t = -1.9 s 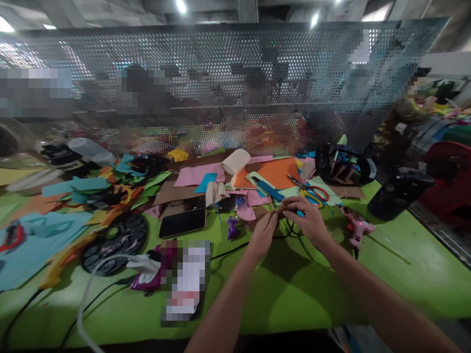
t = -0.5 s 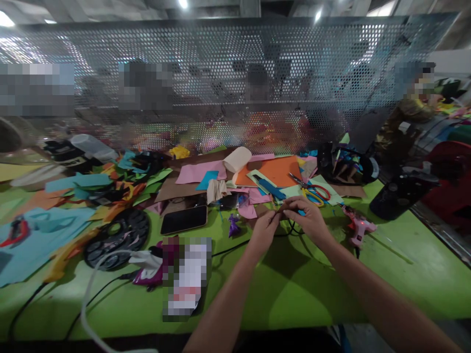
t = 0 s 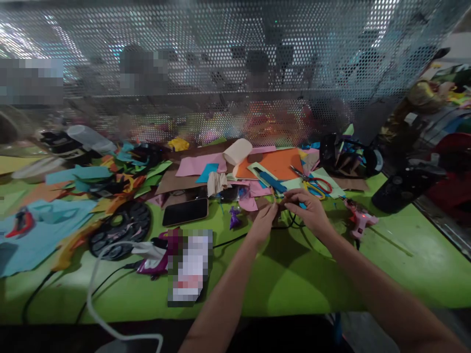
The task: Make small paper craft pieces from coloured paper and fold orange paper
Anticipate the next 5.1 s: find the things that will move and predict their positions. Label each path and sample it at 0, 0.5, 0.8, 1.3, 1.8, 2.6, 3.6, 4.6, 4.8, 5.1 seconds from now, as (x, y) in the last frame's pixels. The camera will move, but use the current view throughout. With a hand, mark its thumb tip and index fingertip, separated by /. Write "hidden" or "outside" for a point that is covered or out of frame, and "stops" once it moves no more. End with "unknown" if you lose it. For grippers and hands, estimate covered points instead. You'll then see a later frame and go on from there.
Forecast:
folded brown paper piece: (280, 204) (280, 210) (280, 210) (283, 206) (284, 204) (289, 200) (291, 197) (290, 203) stops
left hand: (279, 203)/(282, 213) (281, 204)/(279, 215) (281, 205)/(278, 214) (282, 206)/(281, 213) (280, 203)/(283, 208) (279, 205)/(276, 214) (279, 207)/(279, 211) (285, 213)/(282, 218) stops
right hand: (286, 203)/(287, 207) (286, 204)/(287, 207) (286, 205)/(286, 207) (282, 208)/(283, 209) (282, 207)/(282, 207) (290, 201)/(287, 199) (293, 199)/(291, 199) (294, 200)/(301, 207) stops

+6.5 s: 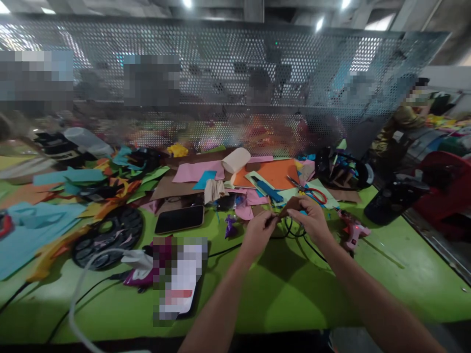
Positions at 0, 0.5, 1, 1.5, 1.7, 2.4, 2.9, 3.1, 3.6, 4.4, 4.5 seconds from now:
folded brown paper piece: (288, 207) (292, 203) (290, 205) (288, 206) (286, 207) (279, 215) (277, 218) (277, 219) (276, 220) (274, 220) (275, 228)
left hand: (276, 218)/(276, 224) (274, 216)/(274, 219) (274, 218)/(275, 220) (277, 218)/(276, 221) (276, 218)/(275, 222) (280, 216)/(282, 224) (278, 212)/(279, 224) (278, 213)/(280, 221) (279, 214)/(278, 220) (278, 226)/(278, 226) (274, 234)/(275, 234)
right hand: (289, 210)/(292, 215) (292, 206)/(292, 210) (290, 208)/(293, 212) (286, 211)/(286, 212) (285, 212)/(285, 210) (282, 213)/(284, 215) (282, 213)/(284, 216) (281, 214)/(283, 217) (282, 214)/(283, 216) (281, 225)/(283, 225) (283, 234)/(283, 232)

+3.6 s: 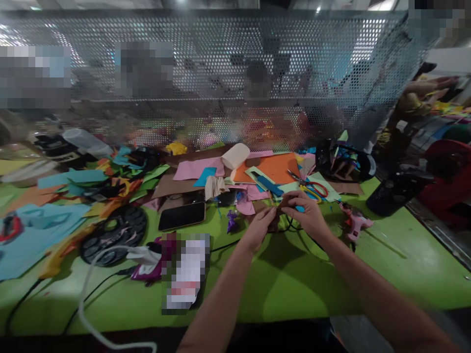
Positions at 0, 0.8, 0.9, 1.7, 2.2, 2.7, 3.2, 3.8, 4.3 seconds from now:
folded brown paper piece: (276, 215) (274, 215) (275, 222) (284, 244) (280, 261) (279, 273) (268, 285) (265, 282) (266, 280)
left hand: (279, 208)/(279, 214) (278, 220)/(278, 220) (275, 229)/(276, 228) (280, 254)/(284, 245) (271, 255)/(279, 256) (274, 260)/(277, 241) (260, 278)/(261, 265) (258, 289)/(256, 268) (269, 322)/(270, 286)
right hand: (282, 208)/(284, 210) (281, 220)/(283, 219) (283, 228)/(284, 226) (292, 247)/(297, 247) (285, 262)/(282, 245) (289, 262)/(282, 246) (283, 301)/(271, 288) (285, 300)/(271, 285) (285, 299)/(271, 282)

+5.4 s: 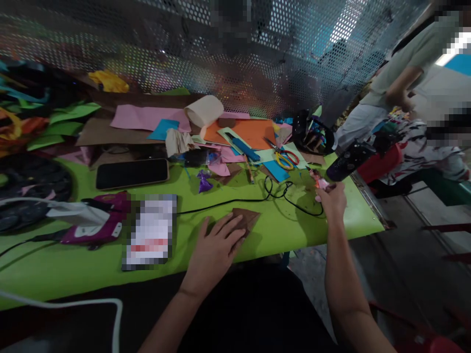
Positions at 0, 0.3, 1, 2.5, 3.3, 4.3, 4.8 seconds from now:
light pink hot glue gun: (322, 184) (331, 176) (306, 201) (283, 216) (283, 215) (285, 213) (279, 220)
left hand: (242, 237)/(246, 234) (242, 238)/(247, 234) (242, 247)/(247, 233) stops
right hand: (318, 190)/(330, 187) (328, 185)/(334, 185) (301, 209)/(298, 205) (280, 224)/(283, 224) (281, 222)/(284, 223) (282, 220)/(281, 220) (277, 227)/(284, 229)

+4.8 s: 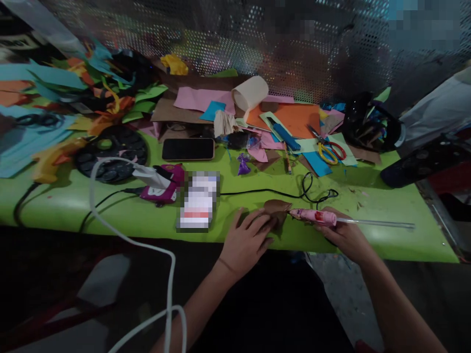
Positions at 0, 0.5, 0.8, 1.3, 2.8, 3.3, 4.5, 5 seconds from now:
light pink hot glue gun: (316, 217) (314, 220) (315, 220) (314, 220) (309, 227) (310, 225) (322, 214) (321, 215)
left hand: (271, 236)/(277, 220) (272, 245)/(277, 227) stops
right hand: (313, 223)/(319, 228) (310, 227)/(317, 231) (312, 226)/(320, 231) (311, 228)/(319, 232) (305, 234)/(311, 238) (307, 232)/(314, 237) (319, 220)/(321, 224) (317, 220)/(321, 223)

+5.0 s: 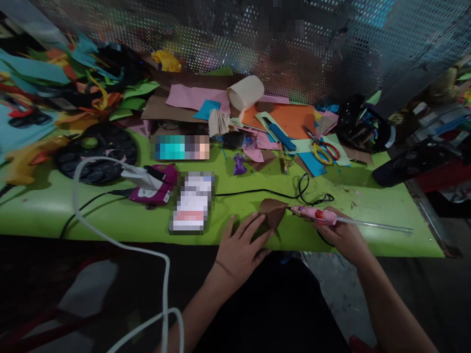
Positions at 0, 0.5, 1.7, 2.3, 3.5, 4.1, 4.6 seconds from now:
folded brown paper piece: (273, 212) (272, 209) (273, 215) (274, 218) (276, 220) stops
light pink hot glue gun: (317, 215) (359, 185) (361, 190) stops
left hand: (269, 247)/(273, 231) (266, 244)/(275, 227) (259, 212)/(261, 203) (265, 214)/(275, 208) (271, 217)/(286, 210) stops
right hand: (314, 220)/(317, 223) (353, 193)/(350, 203) (285, 246)/(277, 229) (280, 248)/(273, 234) stops

